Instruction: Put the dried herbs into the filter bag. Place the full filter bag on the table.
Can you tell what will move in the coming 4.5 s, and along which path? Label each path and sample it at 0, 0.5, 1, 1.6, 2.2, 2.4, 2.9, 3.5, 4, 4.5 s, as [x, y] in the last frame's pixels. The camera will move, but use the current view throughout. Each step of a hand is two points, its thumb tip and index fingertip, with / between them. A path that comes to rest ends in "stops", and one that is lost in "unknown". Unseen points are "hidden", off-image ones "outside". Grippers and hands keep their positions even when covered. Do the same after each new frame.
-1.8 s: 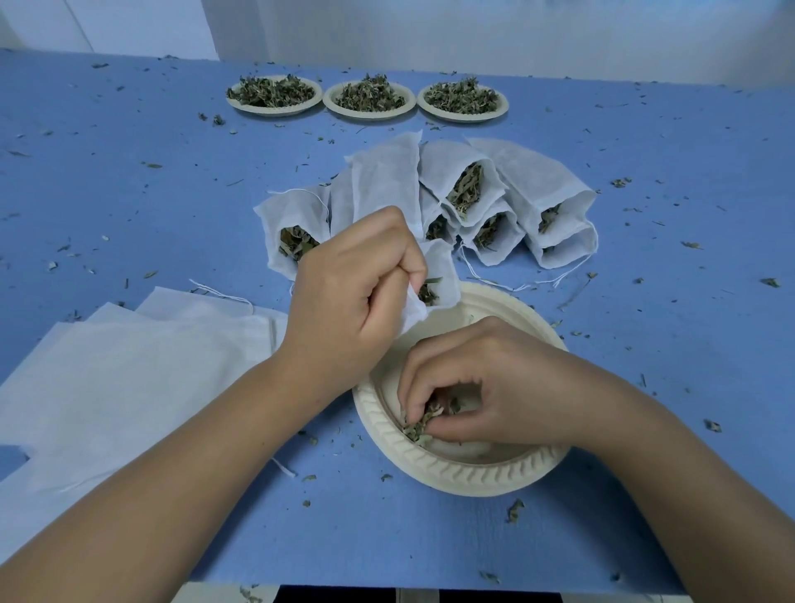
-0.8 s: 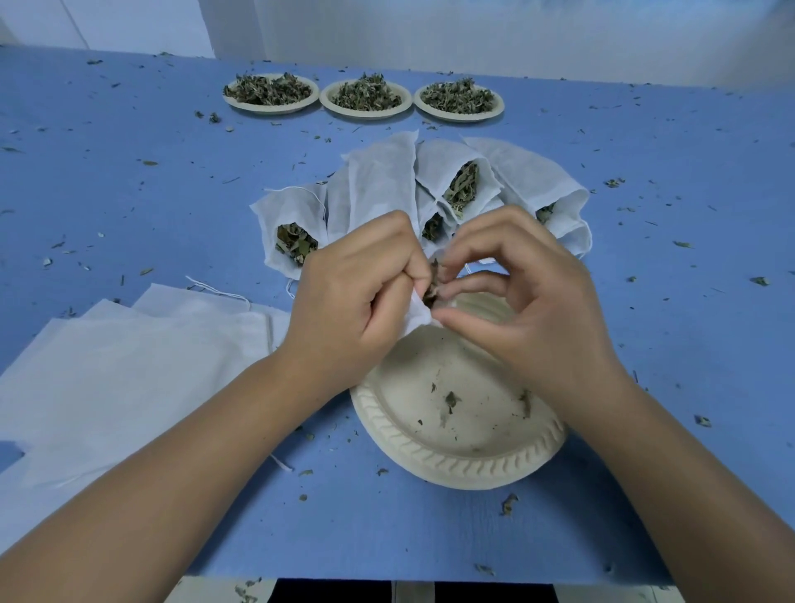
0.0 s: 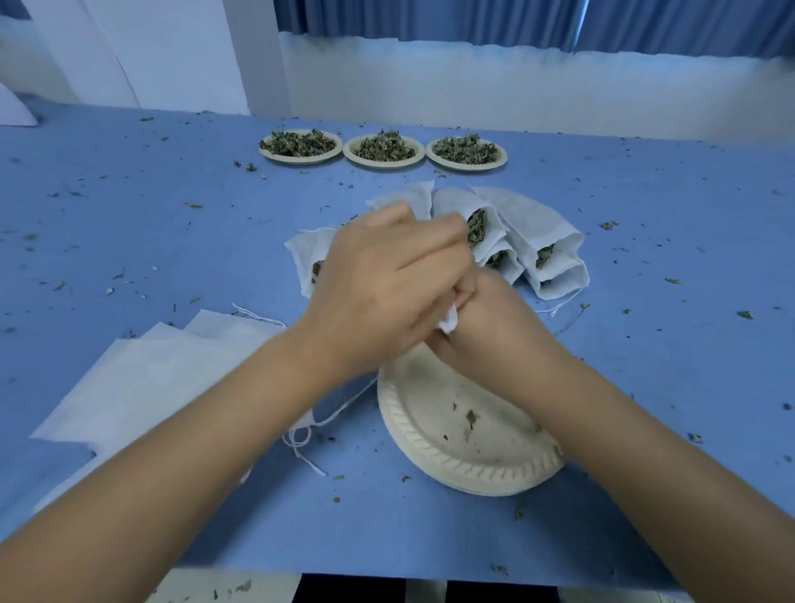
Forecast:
white filter bag: [447, 318] [359, 208] stops
paper plate of dried herbs: [467, 153] [467, 153] [467, 153] [468, 156] [510, 136] [503, 182] [470, 341] [473, 389] [480, 395] [480, 395]
white filter bag: [186, 392] [186, 392] [186, 392] [186, 392] [186, 392] [186, 392] [186, 392] [161, 408] [416, 217] [493, 222]
left hand: [423, 244]/[444, 287] [312, 232]/[321, 248] [388, 134]/[399, 149] [408, 158]/[419, 155] [406, 106]/[418, 102] [425, 178]/[438, 174] [329, 326]/[312, 339] [278, 376]/[284, 367] [457, 267]/[458, 269] [419, 261]/[447, 251]
right hand: [424, 300]/[434, 321] [358, 270]/[350, 261] [461, 145]/[449, 151] [478, 179]/[469, 170] [539, 161]/[523, 158] [545, 223]/[523, 216] [513, 420]/[466, 415] [468, 470]/[462, 464] [458, 238]/[451, 236] [504, 252]/[505, 232]

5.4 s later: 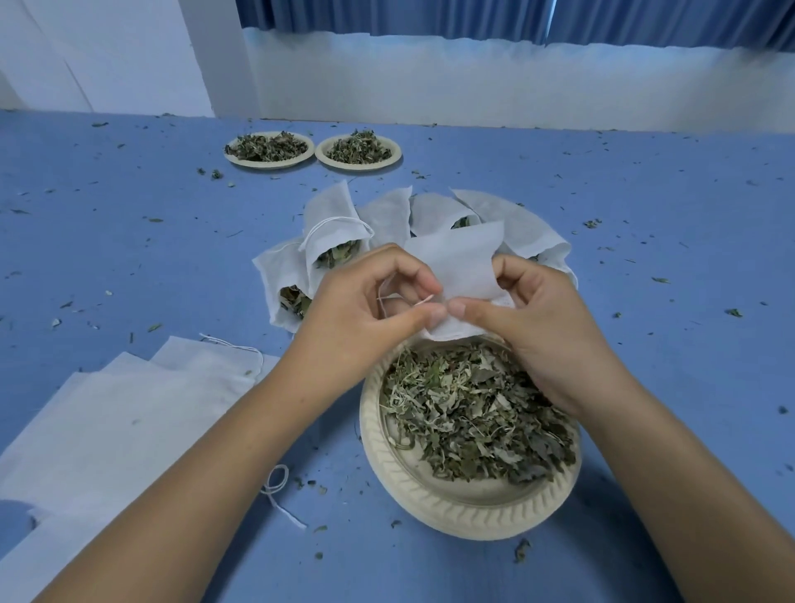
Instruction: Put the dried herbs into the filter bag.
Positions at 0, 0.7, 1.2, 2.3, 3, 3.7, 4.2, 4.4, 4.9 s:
white filter bag: [457, 274] [450, 268] [447, 268] [328, 269] [338, 296] [350, 294] [354, 291] [353, 288] [347, 286]
pinch of dried herbs: hidden hidden hidden [484, 380] [457, 336] [456, 333] [451, 332] [459, 351] hidden
left hand: [444, 312]/[437, 294] [428, 284]/[421, 276] [436, 295]/[447, 272] [399, 319]/[401, 327] [423, 331]/[426, 342] [436, 311]/[434, 323] [428, 310]/[426, 322] [441, 313]/[438, 323] [435, 311]/[432, 319]
right hand: [447, 312]/[459, 296] [444, 318]/[452, 297] [452, 298]/[455, 289] [466, 411]/[444, 379] [456, 338]/[453, 315] [455, 333]/[447, 335] [434, 360]/[452, 313] [451, 339]/[449, 340] [438, 340]/[433, 349]

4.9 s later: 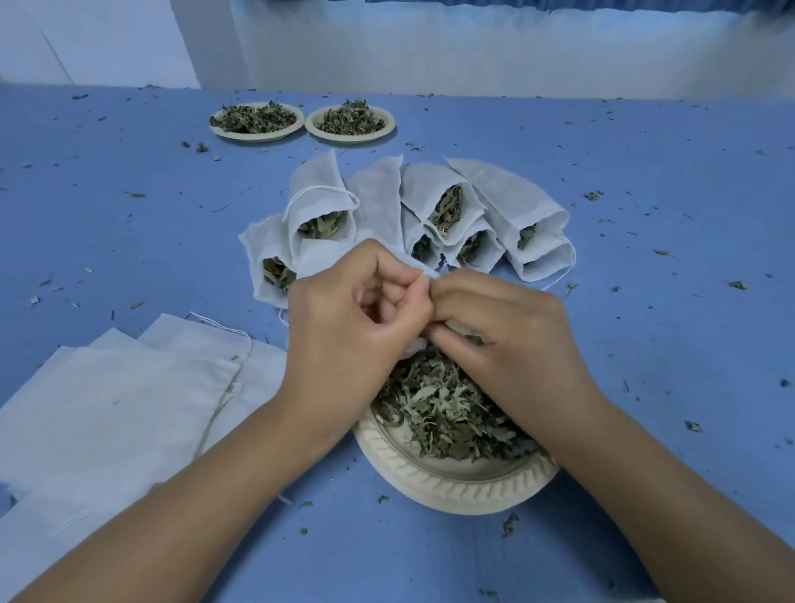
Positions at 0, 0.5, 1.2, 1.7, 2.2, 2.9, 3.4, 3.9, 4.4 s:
white filter bag: [333, 259] [416, 299] [393, 286] [415, 334] [405, 330] [410, 337] [306, 277] [409, 323] [407, 301]
pinch of dried herbs: hidden hidden [447, 399] [479, 313] [443, 315] [436, 320] [441, 330] [427, 315] [429, 312]
left hand: [423, 281]/[419, 289] [422, 272]/[415, 282] [369, 243]/[367, 260] [418, 281]/[412, 297] [409, 275]/[403, 288] [414, 273]/[409, 287] [420, 287]/[417, 297] [406, 267]/[403, 283] [397, 264]/[393, 275]
right hand: [427, 313]/[422, 322] [417, 326]/[415, 353] [434, 425]/[405, 400] [485, 304]/[464, 266] [445, 331]/[450, 284] [430, 328]/[425, 293] [426, 327]/[419, 315] [464, 300]/[440, 306] [450, 300]/[437, 291]

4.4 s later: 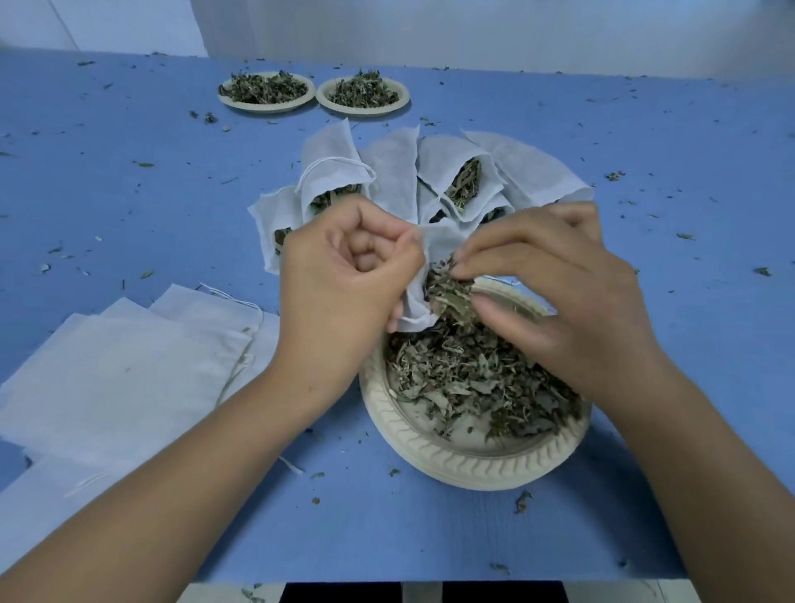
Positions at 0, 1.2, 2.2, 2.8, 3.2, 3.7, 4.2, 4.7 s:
white filter bag: [425, 274] [449, 289] [431, 262] [436, 301] [331, 248] [435, 304] [429, 264] [429, 263]
pinch of dried herbs: hidden hidden [486, 321] [469, 283] hidden hidden hidden hidden
left hand: [416, 235]/[412, 245] [450, 250]/[446, 263] [403, 227]/[403, 241] [438, 249]/[433, 260] [456, 261]/[450, 269] [439, 245]/[433, 259] [408, 216]/[405, 231] [413, 220]/[408, 237]
right hand: [469, 274]/[456, 264] [430, 305]/[406, 342] [445, 346]/[438, 322] [442, 299]/[445, 253] [457, 286]/[454, 291] [449, 300]/[439, 326] [522, 242]/[483, 303] [416, 406]/[396, 337]

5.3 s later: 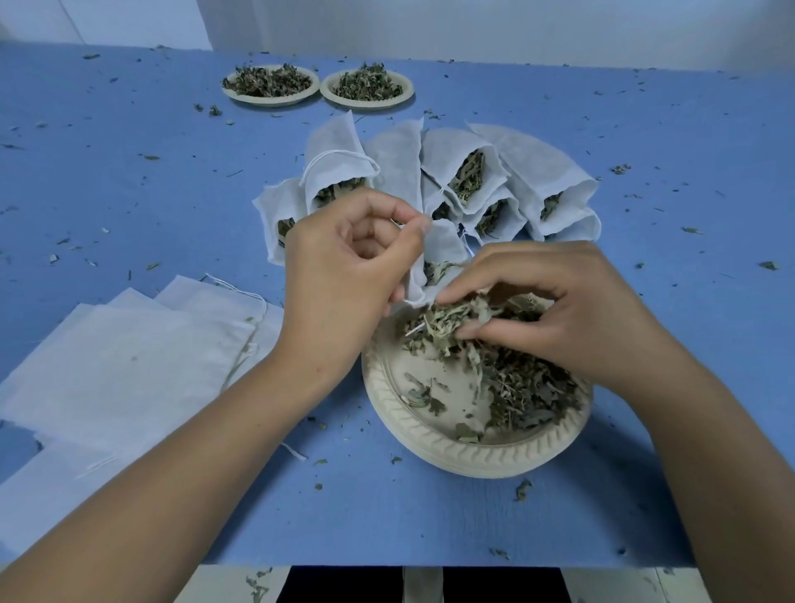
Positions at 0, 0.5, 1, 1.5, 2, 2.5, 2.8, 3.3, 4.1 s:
white filter bag: [435, 259] [435, 281] [429, 275] [436, 298] [435, 258] [441, 267] [437, 286] [444, 265] [434, 252]
pinch of dried herbs: [452, 322] [473, 265] [458, 279] [455, 298] [440, 274] [447, 283] hidden hidden hidden
left hand: [423, 216]/[420, 226] [444, 229]/[434, 245] [433, 219]/[424, 238] [448, 237]/[440, 254] [426, 215]/[415, 232] [437, 224]/[428, 243] [443, 226]/[431, 246] [442, 227]/[428, 250] [415, 209]/[404, 234]
right hand: [451, 332]/[439, 302] [459, 265]/[494, 240] [446, 295]/[437, 258] [451, 268]/[445, 264] [459, 274]/[452, 268] [453, 280]/[446, 273] [432, 321]/[416, 306] [441, 301]/[423, 312] [477, 347]/[464, 324]

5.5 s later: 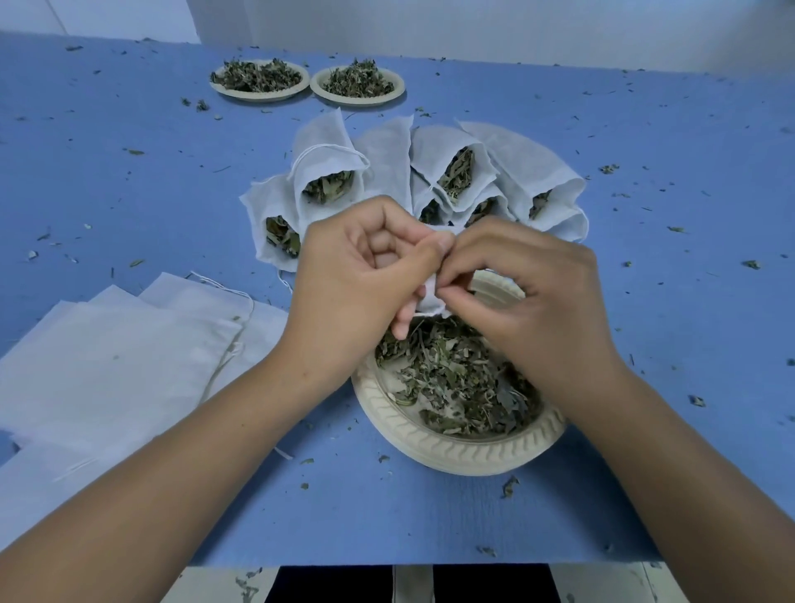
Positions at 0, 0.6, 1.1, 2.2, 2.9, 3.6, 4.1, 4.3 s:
white filter bag: [432, 292] [420, 260] [415, 255] [411, 271] [414, 280] [403, 299] [402, 260] [402, 262]
pinch of dried herbs: hidden hidden hidden hidden [473, 297] [432, 285] [389, 259] [390, 261]
left hand: [440, 234]/[426, 251] [418, 212]/[406, 233] [412, 200]/[399, 222] [403, 194]/[392, 179] [365, 238]/[388, 269] [373, 239]/[406, 260] [333, 216]/[371, 233] [335, 217]/[373, 231]
right hand: [437, 277]/[438, 284] [442, 268]/[454, 279] [421, 287]/[436, 276] [451, 289]/[459, 284] [462, 303]/[454, 281] [420, 291]/[417, 260] [524, 279]/[476, 287] [436, 370]/[396, 348]

